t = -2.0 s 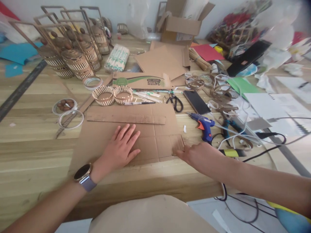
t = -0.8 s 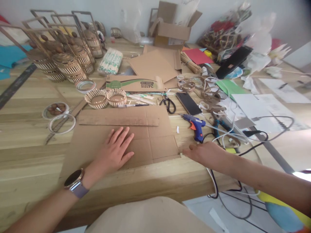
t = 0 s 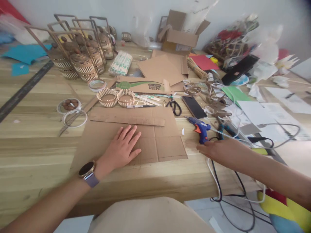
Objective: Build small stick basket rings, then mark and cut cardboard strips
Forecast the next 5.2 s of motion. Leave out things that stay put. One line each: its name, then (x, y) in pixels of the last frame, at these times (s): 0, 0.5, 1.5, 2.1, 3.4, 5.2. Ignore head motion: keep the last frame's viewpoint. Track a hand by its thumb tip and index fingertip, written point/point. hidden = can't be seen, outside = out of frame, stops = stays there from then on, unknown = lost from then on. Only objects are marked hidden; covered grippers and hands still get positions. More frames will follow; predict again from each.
yellow and black utility knife: (258, 151) (189, 153) (207, 153) (223, 152) hidden (205, 154)
right hand: (211, 150)/(201, 152) (156, 156)/(155, 158) (179, 157)/(168, 157) (192, 153)/(178, 152) (195, 148)/(198, 150) (177, 157)/(166, 158)

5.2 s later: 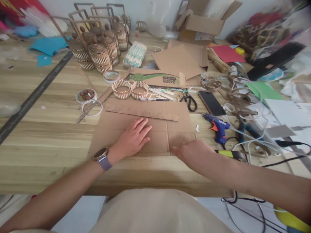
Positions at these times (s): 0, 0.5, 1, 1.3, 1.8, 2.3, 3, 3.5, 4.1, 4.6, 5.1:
yellow and black utility knife: (224, 154) (239, 153) (250, 154) (251, 153) (254, 155) (272, 156) (226, 152) (252, 156) (259, 158) (233, 157) (243, 154)
large marked cardboard sheet: (144, 129) (144, 129) (144, 129) (144, 129) (144, 129) (144, 129) (144, 129) (144, 129) (144, 129) (143, 129) (151, 126)
left hand: (149, 138)/(151, 127) (149, 138)/(150, 127) (148, 138)/(151, 128) (148, 138)/(150, 128) (147, 138)/(151, 128) (149, 138)/(152, 127) (150, 139)/(151, 128) (148, 138)/(151, 128) (148, 138)/(152, 128) (133, 133)/(134, 124) (119, 138)/(121, 129)
right hand: (190, 154)/(178, 153) (202, 152)/(189, 152) (210, 151)/(195, 149) (215, 151)/(201, 151) (217, 151)/(207, 153) (223, 148)/(214, 150) (190, 152)/(182, 153) (212, 151)/(201, 151) (222, 151)/(210, 152) (187, 156)/(181, 146) (189, 146)/(185, 139)

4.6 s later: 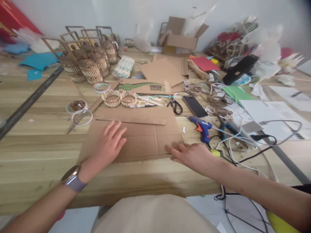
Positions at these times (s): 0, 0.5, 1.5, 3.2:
yellow and black utility knife: (214, 153) (222, 149) (177, 143) hidden
large marked cardboard sheet: (133, 135) (141, 131) (145, 130) (145, 130)
long narrow cardboard strip: (131, 118) (136, 116) (139, 116) (139, 116)
left hand: (123, 139)/(124, 130) (109, 145)/(111, 137) (133, 143)/(134, 130) (133, 143)/(134, 130)
right hand: (176, 157)/(170, 148) (177, 147)/(174, 140) (151, 151)/(146, 153) unknown

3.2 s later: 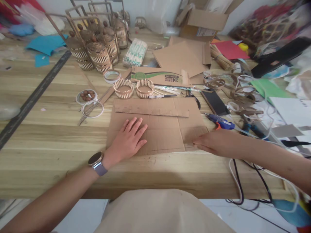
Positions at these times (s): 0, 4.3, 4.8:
left hand: (145, 140)/(146, 126) (107, 176)/(106, 182) (127, 153)/(123, 143)

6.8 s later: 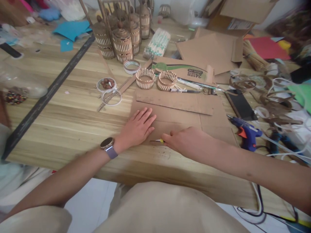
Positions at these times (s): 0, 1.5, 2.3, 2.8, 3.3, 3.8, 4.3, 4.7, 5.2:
yellow and black utility knife: (164, 140) (177, 143) (171, 142) (168, 141) (175, 143) (209, 139) (153, 138) (149, 139) (165, 137)
right hand: (171, 142)/(170, 142) (198, 142)/(183, 143) unknown

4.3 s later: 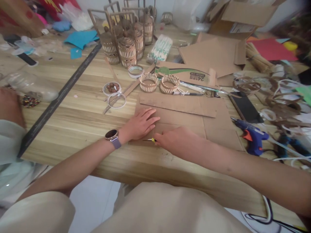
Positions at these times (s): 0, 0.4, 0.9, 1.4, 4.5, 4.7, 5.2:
yellow and black utility knife: (155, 140) (152, 140) (168, 139) (161, 143) (142, 138) (140, 139) (143, 140)
right hand: (161, 142)/(162, 142) (166, 142)/(159, 142) (169, 148)/(158, 144) (180, 146)/(168, 145) (149, 140)/(149, 139) (151, 138)/(148, 139) unknown

